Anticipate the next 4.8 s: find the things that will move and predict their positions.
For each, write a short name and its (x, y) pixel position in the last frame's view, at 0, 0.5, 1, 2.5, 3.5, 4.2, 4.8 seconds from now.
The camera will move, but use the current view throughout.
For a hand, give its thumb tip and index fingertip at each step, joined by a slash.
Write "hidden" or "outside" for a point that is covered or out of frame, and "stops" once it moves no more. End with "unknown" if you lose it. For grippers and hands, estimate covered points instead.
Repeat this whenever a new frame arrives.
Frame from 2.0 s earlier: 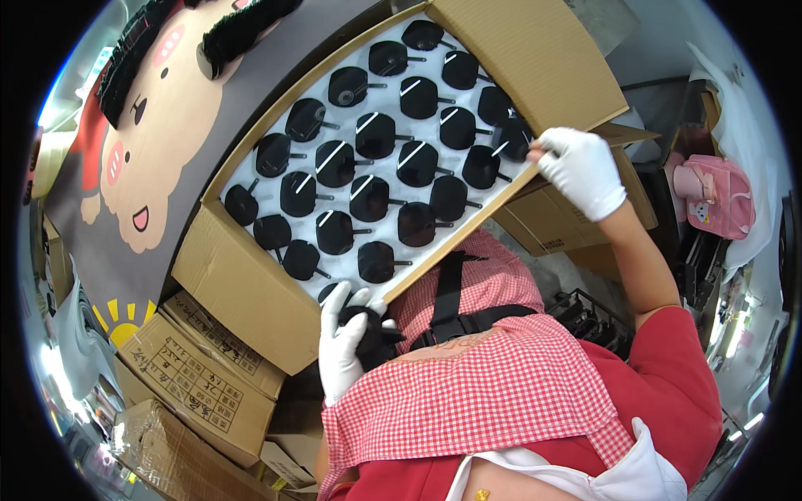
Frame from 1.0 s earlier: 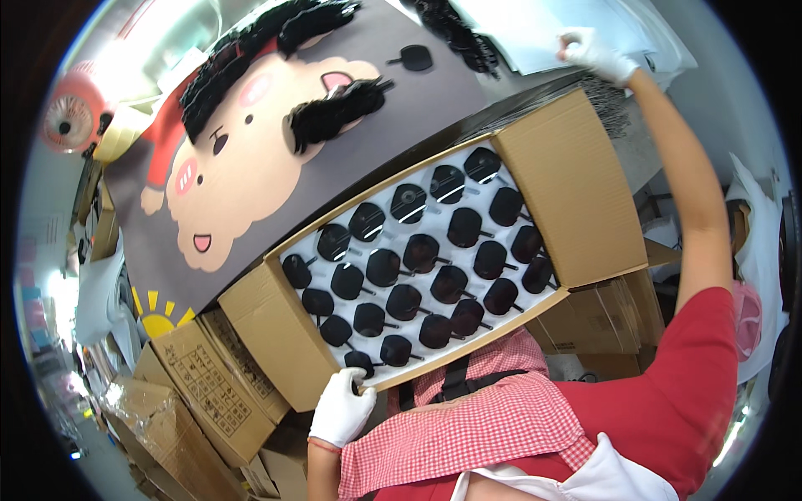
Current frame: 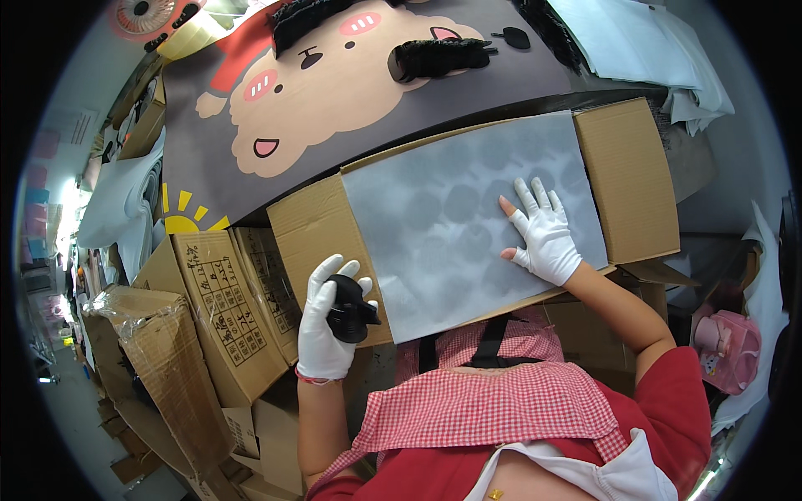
stack of black lenses: (350, 309) (426, 267) (418, 273) hidden hidden hidden hidden
stack of black lenses: (414, 60) (414, 60) (414, 60) (414, 60) (414, 60) (414, 60) (408, 77)
left hand: (339, 287)/(343, 259) (424, 249)/(419, 223) (410, 244)/(390, 219) (333, 247)/(323, 227) (481, 208)/(476, 162) (455, 153)/(425, 98) (416, 104)/(381, 72)
right hand: (502, 254)/(503, 198) (446, 278)/(451, 264) (407, 195)/(414, 187) (420, 238)/(426, 229) (599, 225)/(604, 223) (507, 107)/(505, 90) (401, 62)/(401, 49)

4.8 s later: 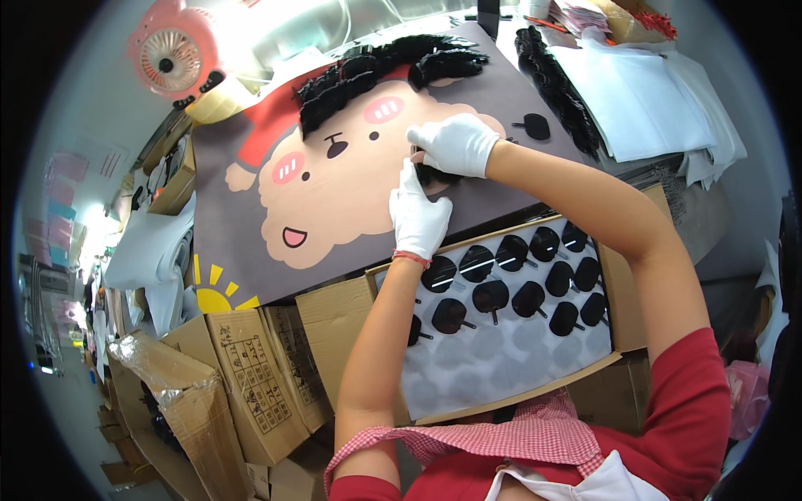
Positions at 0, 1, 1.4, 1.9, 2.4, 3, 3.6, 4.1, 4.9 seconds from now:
stack of black lenses: (434, 173) (417, 432) (429, 422) (458, 410) (375, 432) (467, 400) (527, 388) (522, 361) (520, 367)
left hand: (441, 200)/(408, 164) (409, 416)/(422, 396) (425, 409)/(436, 377) (477, 420)/(465, 378) (369, 416)/(366, 385) (473, 384)/(474, 350) (533, 364)/(538, 340) (496, 326)/(522, 317) (528, 368)/(532, 339)
right hand: (427, 159)/(427, 143) (446, 375)/(453, 366) (541, 344)/(547, 337) (476, 421)/(484, 410) (490, 397)/(497, 392) (604, 353)/(609, 352) (612, 219)/(614, 212) (622, 157)/(621, 153) (658, 175)/(654, 174)

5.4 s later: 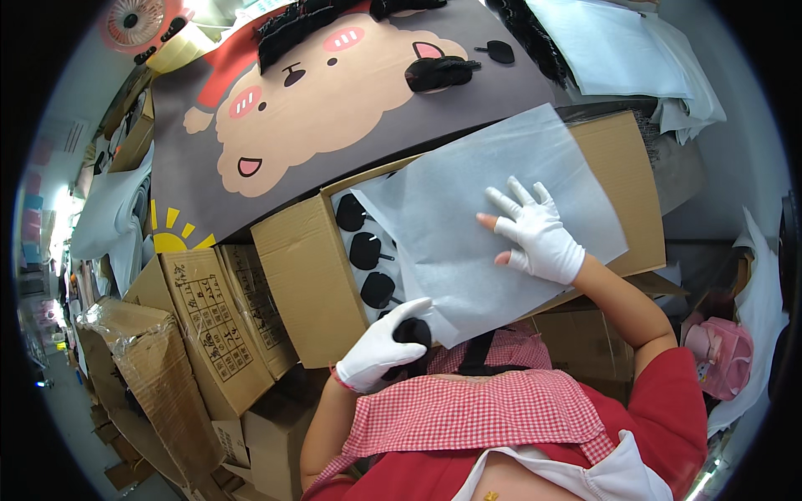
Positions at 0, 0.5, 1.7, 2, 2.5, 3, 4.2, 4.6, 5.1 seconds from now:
translucent white liner sheet: (489, 225) (462, 237) stops
stack of black lenses: (409, 343) (366, 325) (414, 283) (441, 252) (414, 301) (397, 336) (398, 353) (411, 351) (453, 312)
left hand: (429, 353)/(428, 303) (351, 305)/(351, 270) (393, 248)/(407, 225) (442, 225)/(435, 195) (414, 293)/(404, 259) (382, 305)/(392, 290) (392, 328)/(400, 307) (406, 330)/(411, 312) (458, 297)/(447, 267)
right hand: (498, 261)/(485, 219) (449, 305)/(455, 247) (535, 171)/(543, 167) (555, 173)/(559, 171) (432, 300)/(436, 289) (415, 249)/(422, 243) (413, 311)/(421, 302) (518, 269)/(523, 260) (514, 308)/(518, 284)

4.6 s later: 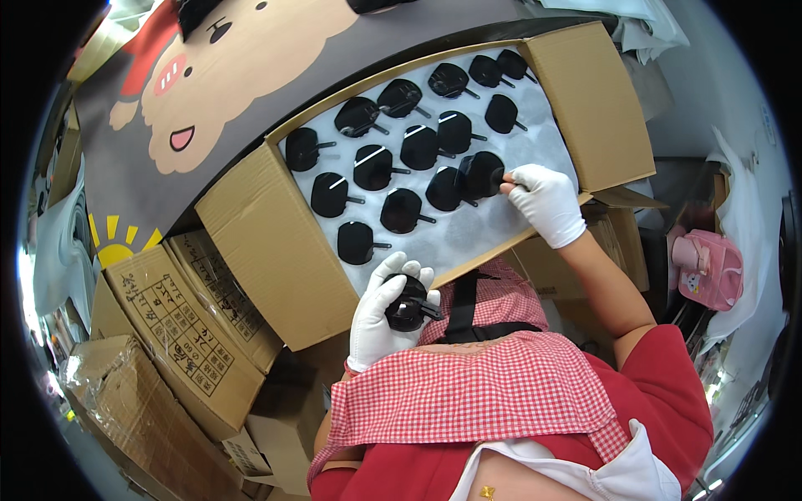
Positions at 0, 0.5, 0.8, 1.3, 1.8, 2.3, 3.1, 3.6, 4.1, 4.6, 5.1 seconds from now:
stack of black lenses: (407, 303) (446, 246) (418, 280) hidden hidden hidden hidden hidden hidden hidden hidden
left hand: (396, 279)/(397, 257) (449, 227)/(428, 196) (392, 266)/(401, 260) (389, 269)/(376, 235) (470, 228)/(473, 188) (464, 189)/(442, 141) (399, 18)/outside outside outside (359, 8)/outside outside
right hand: (504, 188)/(508, 178) (512, 230)/(509, 204) (437, 293)/(440, 280) (507, 235)/(513, 231) (582, 192)/(587, 190) (558, 118)/(561, 115) outside outside outside outside outside

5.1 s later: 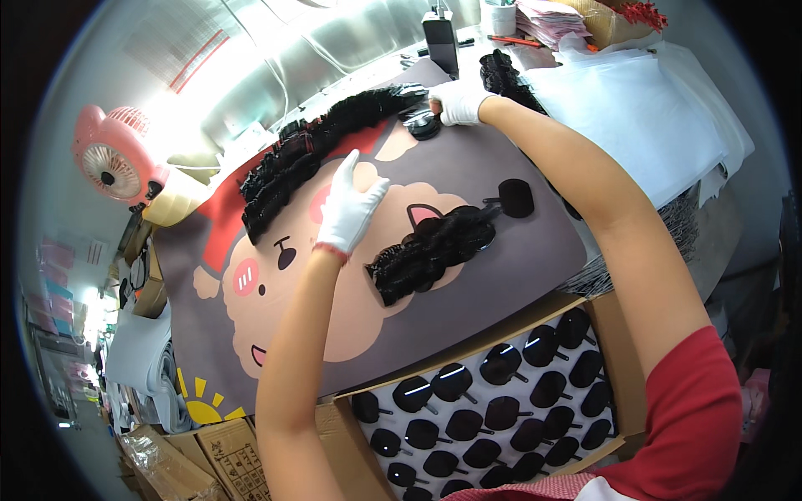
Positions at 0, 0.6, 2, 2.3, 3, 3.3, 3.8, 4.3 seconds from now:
long stack of black lenses: (432, 253) (432, 253) (409, 267) (408, 279) (427, 253) (441, 234) stops
stack of black lenses: hidden hidden hidden hidden (373, 293) (356, 297) (508, 439) (537, 452)
left hand: (386, 182)/(350, 154) (406, 143)/(398, 135) (407, 317)/(357, 245) (411, 322)/(371, 251) (404, 300)/(371, 258) (364, 297)/(330, 265) (481, 409)/(507, 385) (515, 431)/(534, 400)
right hand: (445, 118)/(438, 113) (509, 217)/(491, 183) (405, 259)/(398, 247) (372, 288)/(366, 270) (366, 316)/(357, 295) (342, 281)/(342, 272) (589, 226)/(598, 212) (595, 164)/(594, 158)

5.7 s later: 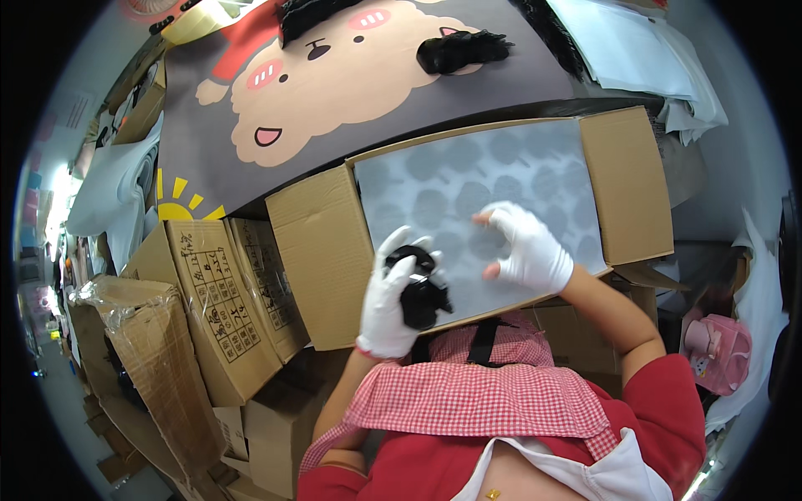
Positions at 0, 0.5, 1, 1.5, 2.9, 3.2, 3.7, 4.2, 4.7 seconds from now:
stack of black lenses: (420, 288) (433, 277) (435, 264) (470, 244) (479, 268) (476, 268) (420, 343) (431, 335) (461, 315)
left hand: (401, 262)/(403, 232) (441, 248)/(417, 209) (421, 229)/(417, 209) (455, 210)/(453, 189) (492, 257)/(476, 218) (494, 269)/(477, 237) (414, 313)/(421, 294) (425, 314)/(420, 290) (461, 298)/(450, 270)
right hand: (482, 265)/(482, 216) (453, 242)/(459, 234) (511, 166)/(517, 160) (553, 182)/(558, 165) (582, 199)/(586, 195) (493, 291)/(499, 279) (440, 286)/(447, 275) (565, 239)/(571, 232) (509, 310)/(513, 299)

